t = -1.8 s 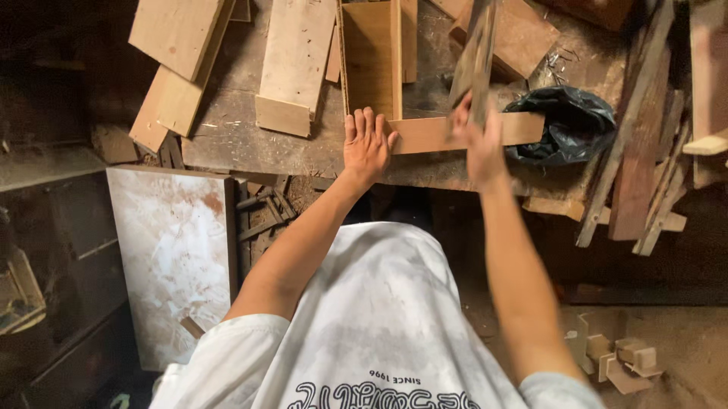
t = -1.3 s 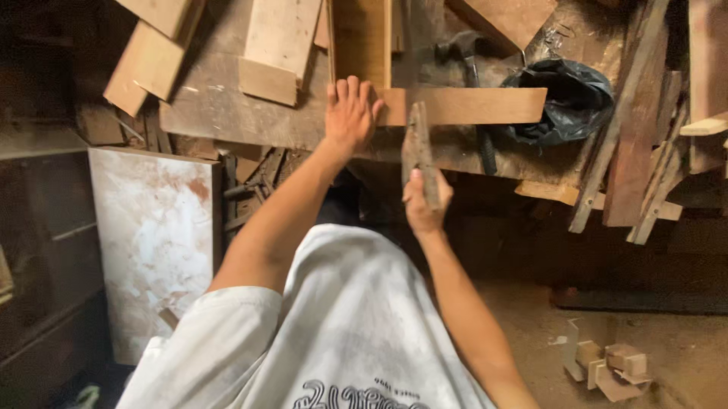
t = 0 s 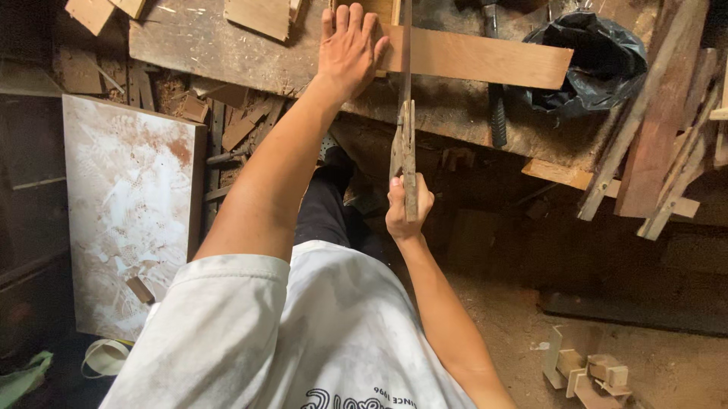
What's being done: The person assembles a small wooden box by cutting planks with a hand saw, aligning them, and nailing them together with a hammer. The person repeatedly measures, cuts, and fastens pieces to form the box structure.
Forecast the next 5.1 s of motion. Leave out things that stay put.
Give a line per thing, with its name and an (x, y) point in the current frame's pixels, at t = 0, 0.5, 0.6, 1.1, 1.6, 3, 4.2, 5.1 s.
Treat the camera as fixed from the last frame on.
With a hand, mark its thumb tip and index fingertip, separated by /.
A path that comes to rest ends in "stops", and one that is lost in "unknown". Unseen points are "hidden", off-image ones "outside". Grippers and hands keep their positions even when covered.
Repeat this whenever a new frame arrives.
hand saw with wooden handle: (407, 105) (408, 87) (402, 90) (408, 80) (404, 91) (397, 64) (398, 79) (412, 65)
right hand: (397, 178)/(398, 190) (396, 163)/(397, 173) (394, 165)/(395, 176) (400, 162)/(398, 171) (400, 175)/(402, 189) (388, 146)/(390, 159) (391, 167)/(387, 171) (394, 152)/(395, 160)

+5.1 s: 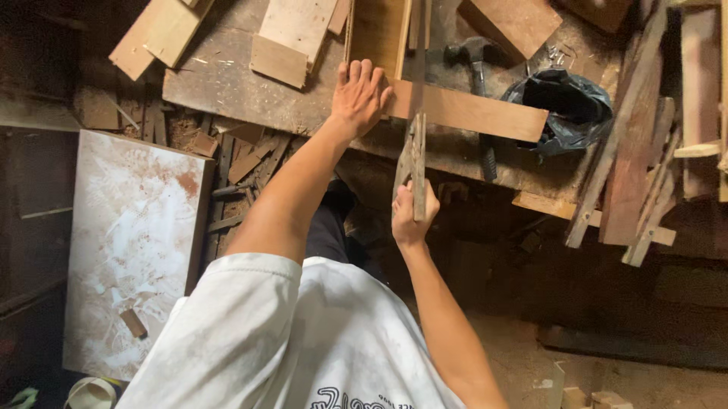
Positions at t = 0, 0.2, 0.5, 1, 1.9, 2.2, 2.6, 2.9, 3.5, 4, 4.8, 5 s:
hand saw with wooden handle: (419, 111) (408, 116) (407, 119) (516, 128) (540, 127) stops
long thin plywood plank: (450, 108) (449, 109) (447, 100) (436, 86) (519, 89) (518, 86) (501, 67) (480, 76) (448, 21) (441, 38) (468, 1) (433, 25)
open three-sided wooden box: (379, 32) (379, 32) (379, 32) (379, 32) (379, 32) (379, 32) (430, 59) (419, 67) (414, 93) (414, 91) (433, 13) (431, 7)
thick pale board with nail holes: (298, 17) (298, 17) (298, 17) (298, 17) (298, 17) (298, 17) (298, 17) (298, 17) (343, 24) (342, 19) outside outside
left hand: (386, 87)/(374, 71) (386, 87)/(372, 71) (385, 85)/(371, 71) (367, 79)/(352, 69) (435, 132)/(419, 110) (406, 109)/(380, 88) (393, 135)/(382, 116) (403, 131)/(388, 115) (348, 125)/(302, 75) (343, 125)/(299, 71) (332, 103)/(274, 51) (346, 92)/(277, 40)
right hand: (402, 185)/(403, 192) (398, 191)/(398, 199) (397, 196)/(398, 206) (469, 184)/(470, 190) (465, 147)/(492, 101) (473, 134)/(488, 98) (472, 112)/(494, 77) (446, 118)/(475, 93) (424, 95)/(461, 64) (429, 90)/(455, 73) (453, 33)/(488, 22) (410, 97)/(430, 65)

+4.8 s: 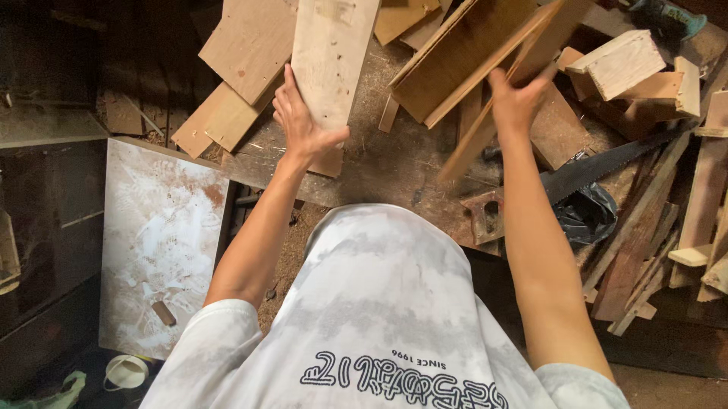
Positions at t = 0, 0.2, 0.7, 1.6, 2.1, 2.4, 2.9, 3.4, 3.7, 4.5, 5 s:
long thin plywood plank: (512, 91) (464, 124) (442, 155) (442, 155) (422, 149) (425, 162) (470, 161) (466, 146) (475, 153) (513, 163) (497, 158)
open three-sided wooden box: (472, 51) (470, 55) (463, 71) (463, 71) (463, 71) (463, 71) (463, 71) (463, 71) (463, 71) (432, 55) (428, 82)
thick pale board with nail holes: (330, 55) (338, 56) (346, 78) (335, 114) (303, 132) (317, 131) (310, 107) (305, 115) stops
short brown wooden block: (557, 131) (557, 131) (557, 131) (402, 165) (372, 175) (372, 175) (372, 175) (377, 180) (414, 147) (407, 142) hidden
left hand: (342, 130)/(283, 68) (358, 126)/(286, 62) (360, 152)/(291, 92) (357, 175)/(284, 129) (325, 192)/(261, 141) (325, 190)/(272, 130) (327, 161)/(269, 106) (358, 202)/(359, 148) (400, 172)/(384, 116) (388, 67)/(383, 65) (391, 163)/(384, 136)
right hand: (491, 73)/(536, 60) (428, 141)/(458, 100) (501, 125)/(519, 108) (410, 200)/(411, 141) (412, 156)/(438, 129) (419, 162)/(449, 149) (455, 132)/(480, 133) (496, 133)/(495, 160) (504, 135)/(503, 162) (536, 152)/(528, 176) (521, 121)/(523, 146)

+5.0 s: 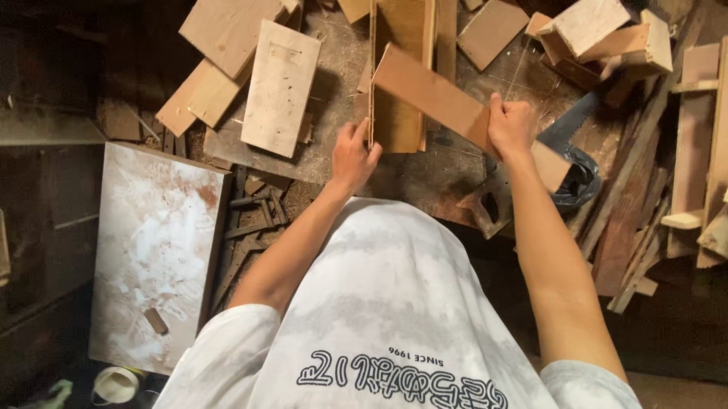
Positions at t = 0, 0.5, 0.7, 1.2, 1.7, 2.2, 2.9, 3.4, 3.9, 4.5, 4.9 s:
long thin plywood plank: (469, 117) (468, 134) (465, 136) (465, 141) (469, 146) (469, 143) (472, 138) (474, 135) (475, 134) (475, 132) (481, 135)
open three-sided wooden box: (402, 62) (421, 56) (420, 58) (422, 63) (422, 63) (422, 63) (422, 63) (418, 67) (418, 68) (421, 67) (413, 64)
left hand: (375, 145)/(365, 118) (368, 141)/(374, 113) (378, 138)/(369, 104) (388, 112)/(385, 83) (425, 116)/(413, 110) (401, 113)/(380, 88) (381, 117)/(371, 96) (387, 80)/(381, 69) (387, 84)/(380, 74) (387, 84)/(381, 70) (391, 81)/(377, 58)
right hand: (494, 93)/(500, 118) (480, 104)/(486, 124) (481, 106)/(487, 129) (481, 110)/(487, 130) (479, 113)/(486, 140) (425, 123)/(449, 96) (431, 120)/(445, 105) (434, 119)/(443, 118) stops

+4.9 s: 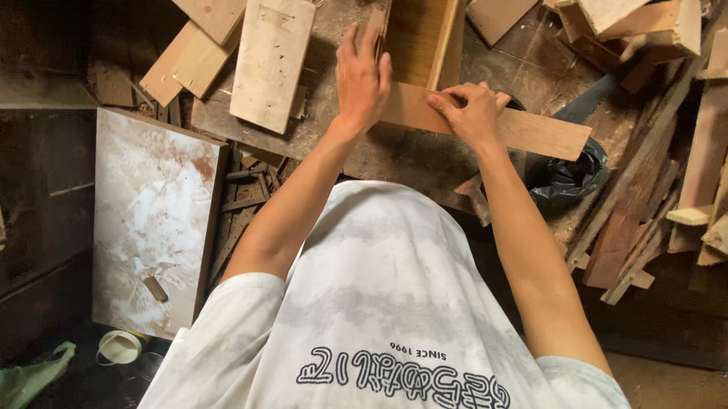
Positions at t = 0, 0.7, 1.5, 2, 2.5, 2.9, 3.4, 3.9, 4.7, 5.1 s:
hand saw with wooden handle: (574, 110) (574, 110) (528, 167) (559, 168) (582, 166) (573, 185) (617, 192) (481, 163) (444, 146) (431, 151)
long thin plywood plank: (482, 122) (485, 120) (484, 129) (490, 134) (486, 138) (484, 140) (478, 147) (472, 147) (480, 127) (477, 126)
left hand: (389, 56)/(374, 28) (427, 86)/(417, 88) (431, 96)/(418, 97) (436, 100)/(422, 102) (433, 104)/(420, 105) (429, 105)/(414, 105) (425, 110)/(412, 111) (423, 108)/(411, 108) (421, 87)/(409, 87) (418, 85)/(408, 84)
right hand: (428, 98)/(442, 97) (427, 98)/(440, 98) (457, 205)/(479, 194) (522, 213)/(523, 218) (536, 219)/(532, 221) (525, 237)/(515, 241) (623, 261)/(590, 272) (415, 235)/(409, 244) (416, 229)/(416, 243) (405, 228)/(400, 241)

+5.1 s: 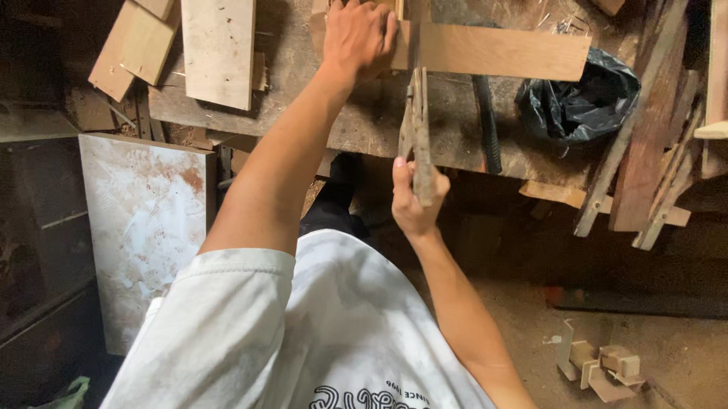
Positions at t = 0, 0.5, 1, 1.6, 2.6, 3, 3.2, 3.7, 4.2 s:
hand saw with wooden handle: (417, 70) (415, 78) (416, 59) (412, 59) (418, 48) (413, 46) (410, 51) (413, 55) (414, 48)
right hand: (403, 161)/(401, 179) (400, 164)/(396, 174) (403, 149)/(402, 171) (405, 152)/(405, 171) (417, 143)/(420, 164) (405, 146)/(408, 164) (401, 153)/(402, 169) (406, 158)/(409, 179) (405, 149)/(405, 172)

